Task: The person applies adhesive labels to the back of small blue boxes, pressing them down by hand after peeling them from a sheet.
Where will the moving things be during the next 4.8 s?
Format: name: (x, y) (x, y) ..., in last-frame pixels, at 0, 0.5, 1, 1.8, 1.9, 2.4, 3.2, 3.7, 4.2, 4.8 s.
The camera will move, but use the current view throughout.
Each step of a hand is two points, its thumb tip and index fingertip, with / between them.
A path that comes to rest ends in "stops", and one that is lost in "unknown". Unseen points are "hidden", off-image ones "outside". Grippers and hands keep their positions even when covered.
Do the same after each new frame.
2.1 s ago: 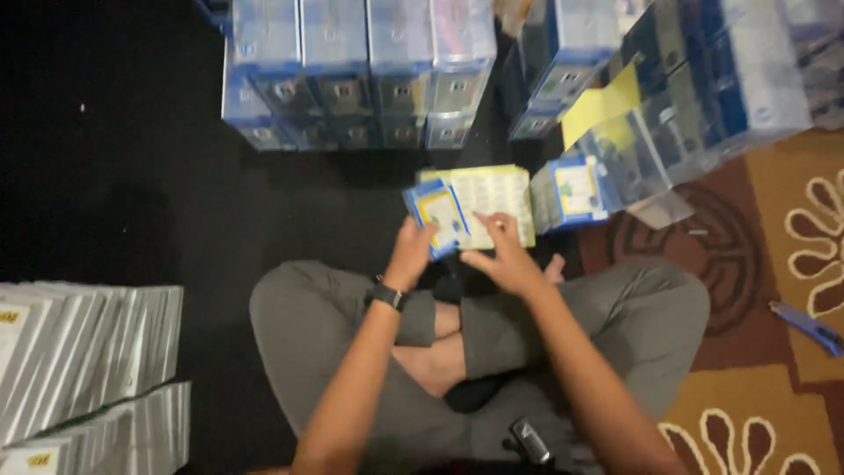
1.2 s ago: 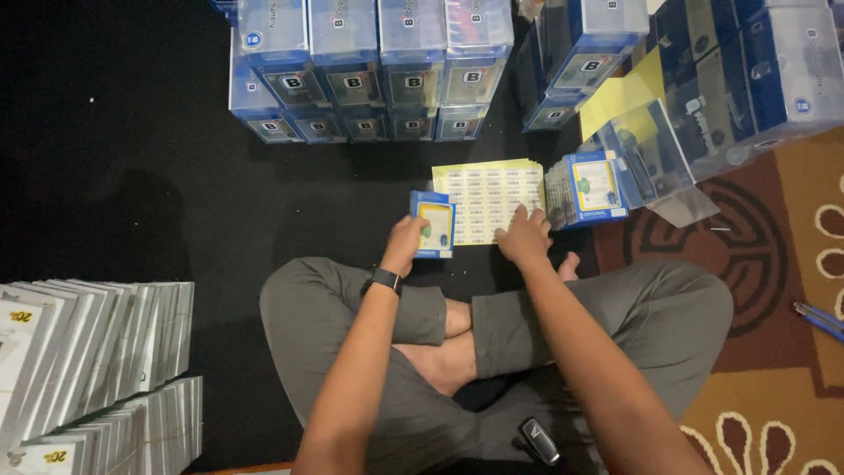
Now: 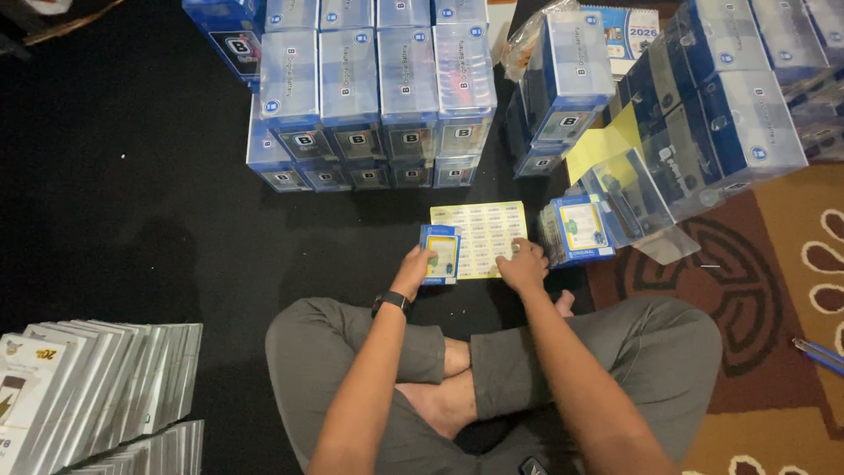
small blue battery box: (439, 255) (431, 246) (415, 242) (419, 233) (418, 232) (417, 226) (428, 251) (440, 270) (437, 265) (423, 269)
yellow sheet of labels: (479, 240) (482, 236) (477, 233) (472, 239) (472, 239) (472, 239) (472, 239) (479, 257) (480, 257) (470, 267)
left hand: (441, 253)/(442, 248) (434, 246)/(434, 242) (418, 242)/(416, 240) (419, 242)/(409, 220) (414, 243)/(406, 218) (409, 240)/(401, 208) (427, 258)/(422, 237) (441, 272)/(439, 260) (435, 266)/(433, 261) (421, 266)/(416, 265)
right hand: (497, 257)/(516, 242) (498, 265)/(518, 244) (507, 258)/(516, 245) (499, 284)/(513, 289) (498, 288)/(515, 293) (479, 279)/(484, 279) (509, 250)/(514, 239) (507, 249)/(519, 227) (501, 257)/(518, 233) (500, 262)/(514, 239)

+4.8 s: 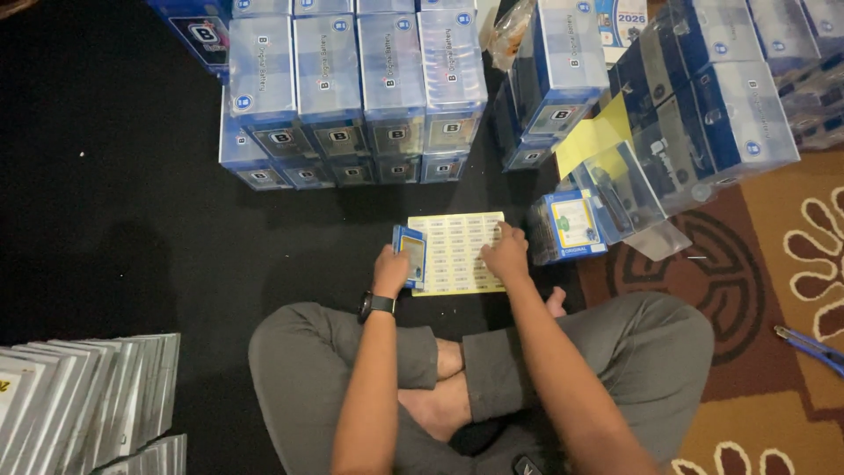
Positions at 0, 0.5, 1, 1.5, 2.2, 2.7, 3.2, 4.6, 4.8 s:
small blue battery box: (410, 256) (438, 268) (438, 270) stops
left hand: (408, 253)/(402, 252) (434, 263)/(429, 256) (436, 265)/(432, 260) (435, 269)/(429, 261) (434, 275)/(430, 269) stops
right hand: (487, 247)/(501, 224) (506, 226)/(507, 222) stops

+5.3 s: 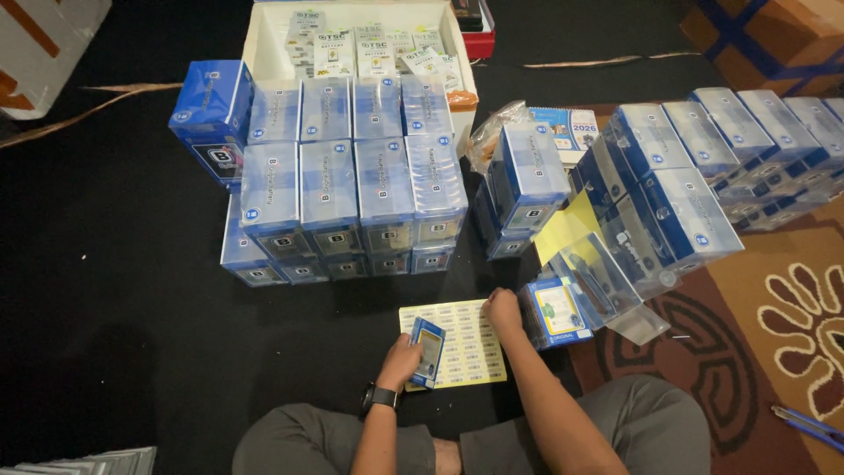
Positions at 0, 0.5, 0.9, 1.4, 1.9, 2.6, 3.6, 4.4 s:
small blue battery box: (426, 352) (426, 353) (426, 340) (432, 299) (428, 285) (439, 281) (444, 280) (448, 289)
small white barcode label: hidden (484, 307) (474, 305) (492, 285) (461, 288) (446, 285) stops
left hand: (426, 353)/(422, 343) (426, 354)/(424, 347) (425, 339)/(422, 334) (429, 309)/(427, 288) (421, 297)/(413, 277) (430, 295)/(428, 276) (437, 299)/(437, 276) (439, 304)/(440, 285)
right hand: (489, 303)/(491, 303) (486, 305)/(490, 302) (478, 306)/(485, 305) (507, 283)/(514, 281) (468, 286)/(489, 277) (446, 284)/(477, 290) (445, 287)/(483, 295) (453, 290)/(469, 250)

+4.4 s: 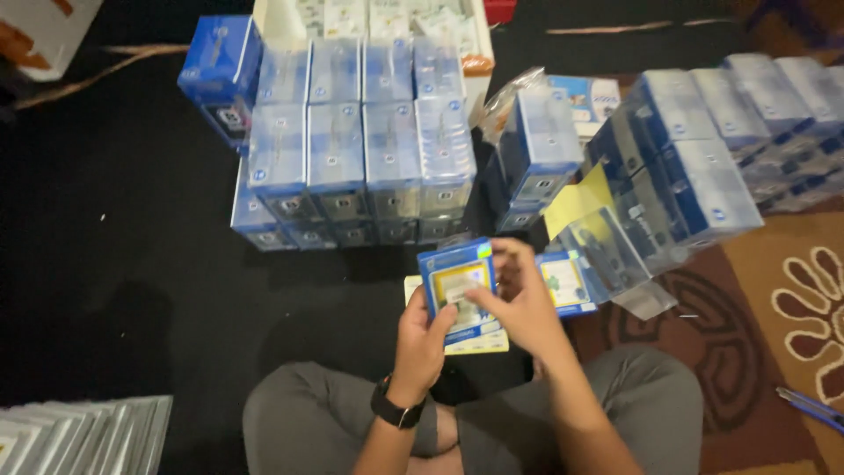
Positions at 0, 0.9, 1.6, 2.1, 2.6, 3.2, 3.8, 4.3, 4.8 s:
small blue battery box: (462, 289) (383, 294) (360, 293) (354, 292) stops
small blue battery box: (564, 284) (564, 284) (564, 284) (564, 284) (562, 275) (562, 271) (562, 271) (557, 272) (553, 269)
left hand: (452, 306)/(454, 284) (379, 286)/(378, 281) (353, 284)/(343, 285) (370, 292)/(332, 285) (378, 298)/(331, 283) (379, 301)/(337, 281) (379, 302)/(338, 280) (378, 300)/(338, 281) (381, 294)/(337, 277)
right hand: (468, 291)/(487, 248) (465, 311)/(464, 294) (471, 313)/(473, 304) (487, 299)/(482, 292) (555, 287)/(576, 257) (549, 285)/(579, 257) (537, 289)/(565, 266) (532, 283)/(569, 252) (530, 277)/(565, 242)

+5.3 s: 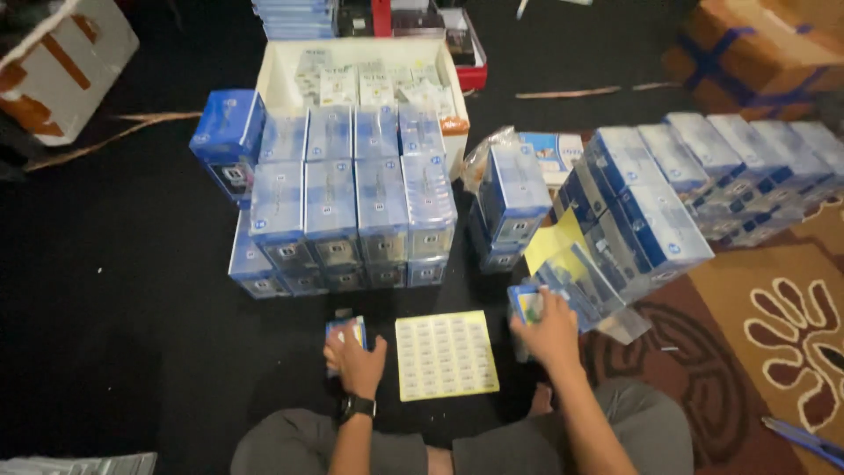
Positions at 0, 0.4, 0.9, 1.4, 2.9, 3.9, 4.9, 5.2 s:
small blue battery box: (530, 309) (441, 348) (388, 356) (388, 354) (396, 347) (394, 354) stops
yellow sheet of labels: (446, 355) (446, 355) (446, 355) (446, 355) (453, 342) (458, 355) (457, 359) (457, 370)
left hand: (378, 340)/(357, 322) (445, 355)/(442, 339) (378, 359)/(368, 334) (378, 355)/(370, 333) (388, 351)/(383, 327) (385, 357)/(382, 335) stops
right hand: (515, 321)/(542, 287) (434, 369)/(447, 321) (502, 328)/(500, 320) (495, 323)/(496, 317) (480, 321)/(484, 317) stops

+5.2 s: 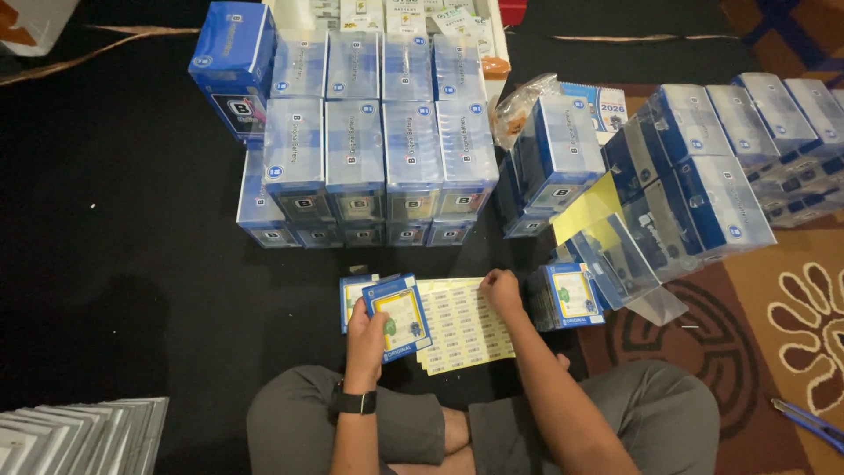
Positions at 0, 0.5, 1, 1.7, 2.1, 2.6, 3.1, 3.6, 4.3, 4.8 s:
small blue battery box: (397, 317) (398, 318) (404, 312) (436, 282) (444, 304) (459, 300) (459, 302) (457, 301) (402, 291) (326, 281)
small white barcode label: hidden (480, 294) (490, 294) (522, 254) (481, 291) (462, 305) (461, 306) (460, 307) hidden hidden
left hand: (388, 319)/(384, 294) (387, 313)/(389, 301) (391, 306)/(395, 294) (425, 290)/(418, 251) (439, 327)/(411, 262) (448, 326)/(416, 256) (451, 328)/(416, 258) (451, 331)/(417, 258) (402, 293)/(380, 263) (316, 270)/(296, 266)
right hand: (488, 281)/(488, 279) (484, 284)/(486, 289) (489, 278)/(492, 279) (533, 248)/(541, 243) (492, 291)/(498, 281) (462, 307)/(499, 307) (464, 307)/(504, 315) (456, 307)/(500, 319) (477, 294)/(480, 281) (481, 309)/(483, 299)

